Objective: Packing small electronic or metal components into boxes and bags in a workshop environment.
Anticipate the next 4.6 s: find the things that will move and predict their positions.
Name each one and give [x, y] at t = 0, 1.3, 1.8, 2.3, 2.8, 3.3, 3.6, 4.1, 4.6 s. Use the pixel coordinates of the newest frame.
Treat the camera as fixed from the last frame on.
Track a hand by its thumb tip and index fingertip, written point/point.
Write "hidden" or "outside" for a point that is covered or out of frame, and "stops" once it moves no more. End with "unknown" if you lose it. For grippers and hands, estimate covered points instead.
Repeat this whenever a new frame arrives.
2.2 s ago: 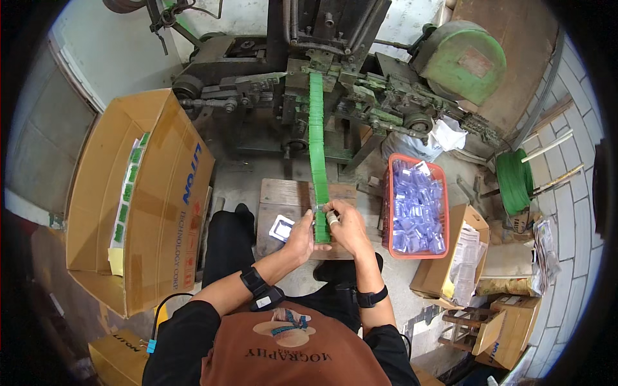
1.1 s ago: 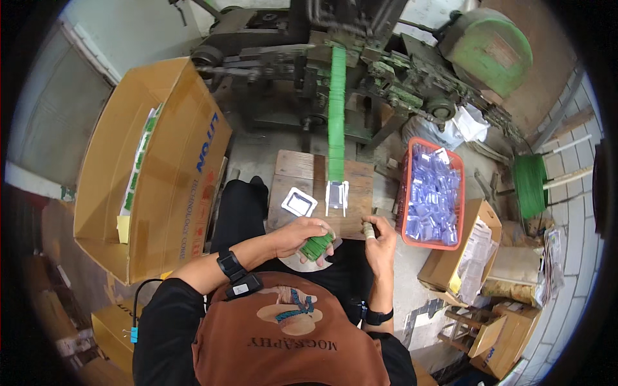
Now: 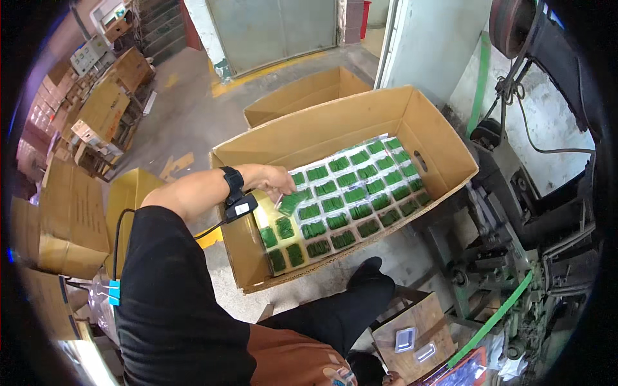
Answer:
bunch of green clips: [293, 201] [260, 211] stops
bunch of green clips: hidden hidden hidden [459, 363] [459, 363] [459, 363] [459, 362] [436, 376] outside
left hand: [290, 193]/[295, 193] [261, 198]/[255, 197] [264, 195]/[269, 191] [397, 317]/[417, 292] [383, 340]/[379, 341] [418, 349]/[415, 352] [423, 348]/[413, 362] [434, 350]/[432, 361] [426, 369]/[420, 374]
right hand: [384, 375]/[388, 372] [372, 381]/[375, 378] [394, 379]/[396, 378] [412, 357]/[416, 357] [416, 355]/[420, 352] [411, 364]/[411, 362] [448, 366]/[464, 351] [438, 371]/[441, 366] outside/[427, 381]

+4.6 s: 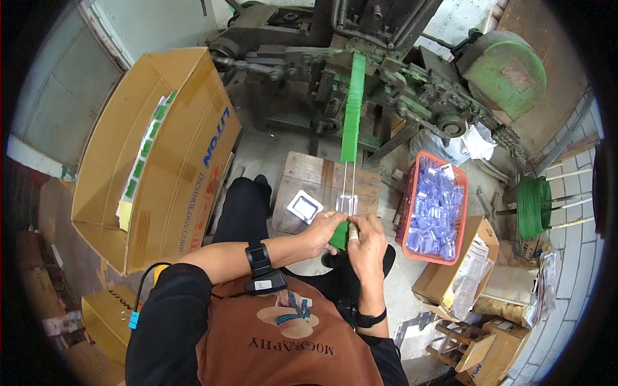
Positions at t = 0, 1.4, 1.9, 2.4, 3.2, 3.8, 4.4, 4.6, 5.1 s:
bunch of green clips: [340, 234] [131, 209] stops
bunch of green clips: hidden hidden hidden hidden [350, 150] [350, 150] [350, 150] [348, 163] [343, 205]
clear plastic blister tray: [347, 205] [347, 205] [347, 205] [332, 222] [315, 243] [306, 249] [298, 254] stops
left hand: [345, 212]/[349, 220] [130, 210]/[131, 209] [131, 213]/[133, 210] [97, 126]/[109, 117] [311, 210]/[314, 214] [283, 184]/[298, 197] [312, 207]/[323, 215] [328, 208]/[337, 217] [331, 194]/[348, 201]
right hand: [357, 230]/[355, 220] [364, 208]/[372, 209] [366, 211]/[367, 210] [351, 213]/[353, 209] [341, 223]/[341, 224] [323, 238]/[331, 236] [373, 163]/[364, 136] [364, 164]/[356, 146] [359, 194]/[356, 188]

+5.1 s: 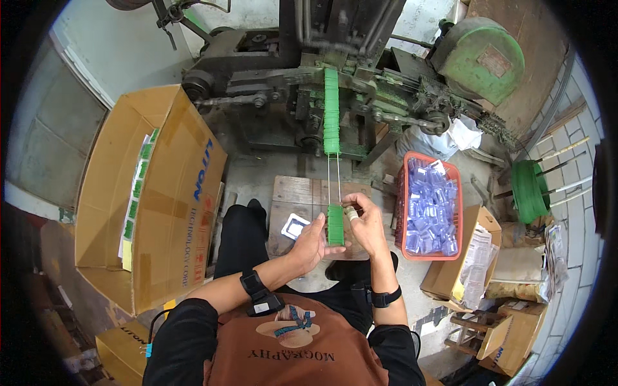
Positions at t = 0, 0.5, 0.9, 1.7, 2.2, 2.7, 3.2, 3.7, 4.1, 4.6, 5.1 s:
bunch of green clips: [335, 225] [332, 228] [335, 239] [111, 218] [131, 255] hidden hidden hidden hidden hidden hidden
clear plastic blister tray: [302, 272] [302, 272] [302, 272] [302, 272] [302, 272] [302, 272] [302, 272] hidden hidden hidden [393, 259]
left hand: [322, 215]/[340, 219] [317, 213]/[334, 217] [336, 214]/[345, 225] [108, 203]/[111, 208] [123, 250]/[125, 249] [110, 216]/[112, 214] [201, 303]/[204, 312] [217, 255]/[217, 260] [182, 277]/[181, 283] [168, 273]/[168, 279] [204, 290]/[201, 300]
right hand: [350, 211]/[346, 206] [341, 215]/[338, 210] [351, 231]/[346, 221] [348, 262]/[347, 256] [335, 281]/[336, 276] [332, 281]/[334, 281] [303, 278]/[305, 278] [295, 273]/[295, 276] [298, 273]/[302, 276] [305, 276]/[305, 278] [397, 264]/[396, 263]

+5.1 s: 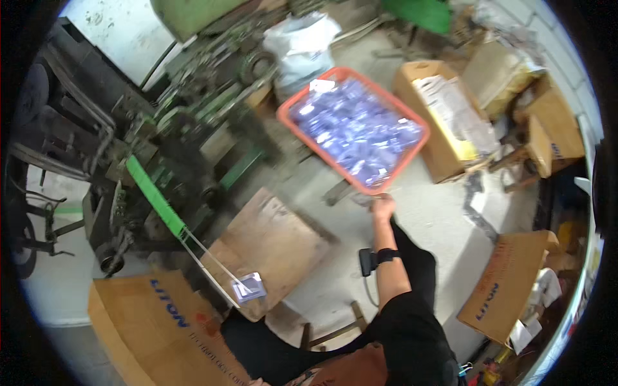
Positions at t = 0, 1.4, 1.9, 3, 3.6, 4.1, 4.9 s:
clear plastic blister tray: [363, 201] [254, 256] stops
small cardboard box of papers: [446, 118] [438, 116] [442, 130] stops
newspaper sheet: [456, 111] [456, 111] [456, 111] [449, 130] [454, 126] [459, 141] [436, 124]
left hand: [260, 379]/[266, 385] [278, 320]/[284, 327] [279, 323]/[282, 330] [286, 336]/[289, 341] [291, 338]/[294, 344] [295, 334]/[297, 340] [311, 331]/[312, 337]
right hand: [375, 196]/[373, 197] [445, 169]/[446, 165] [409, 173]/[410, 175] [469, 168]/[470, 163] [470, 165]/[470, 158] [455, 174]/[456, 173] [443, 145]/[441, 143]

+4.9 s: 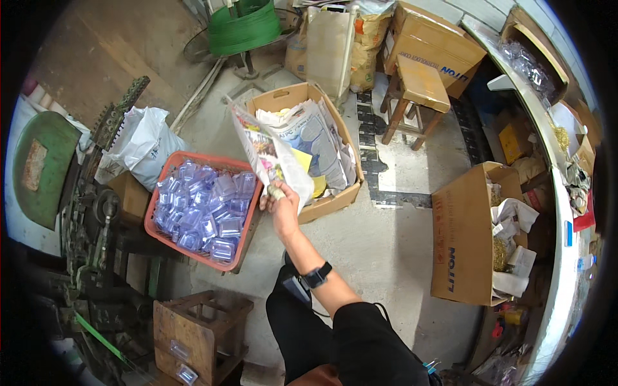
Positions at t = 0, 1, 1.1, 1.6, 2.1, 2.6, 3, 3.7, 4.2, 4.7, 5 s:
newspaper sheet: [272, 156] [258, 311] [259, 310] [279, 318] [281, 340] [289, 320] [297, 339] [297, 274] [319, 247] [342, 296] [314, 308]
left hand: outside outside/[276, 383] outside/[277, 384] outside outside [222, 384]/[230, 385] outside/[234, 381] [189, 352]/[183, 335] [176, 330]/[178, 314] [221, 319]/[229, 314] [157, 343]/[160, 345]
right hand: [272, 187]/[268, 186] [366, 280]/[371, 253] [359, 274]/[364, 247] [315, 224]/[305, 212] [383, 304]/[380, 303] [346, 250]/[339, 259] [362, 308]/[354, 296] [378, 243]/[362, 231] [393, 221]/[377, 206] [441, 245]/[431, 230] [510, 303]/[459, 253]

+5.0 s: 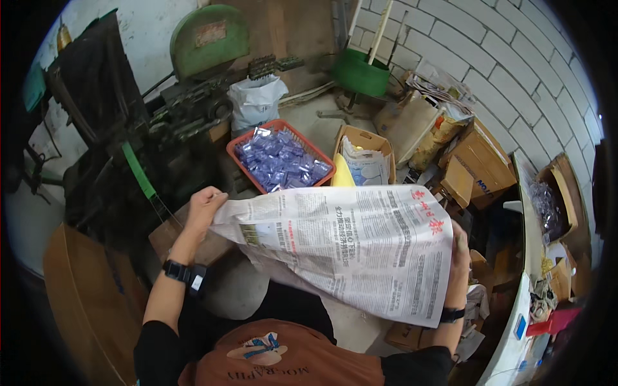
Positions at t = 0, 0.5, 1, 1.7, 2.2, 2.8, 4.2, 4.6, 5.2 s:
newspaper sheet: [343, 246] [318, 220] [310, 267] [311, 271] [306, 268] [311, 253] [70, 315] [88, 305] [106, 315]
left hand: [226, 198]/[225, 202] [183, 188]/[181, 193] [218, 270]/[217, 272] [225, 275]/[220, 267] [288, 313]/[301, 301] [291, 296]/[300, 285] [101, 371]/[81, 347] [118, 347]/[107, 328] [137, 340]/[135, 333]
right hand: [462, 234]/[441, 218] [425, 238]/[422, 231] [389, 294]/[388, 294] [380, 320]/[380, 320] [383, 312]/[382, 312] [359, 297]/[358, 293] [66, 250]/[64, 248] [69, 249]/[66, 247] [170, 300]/[164, 297]

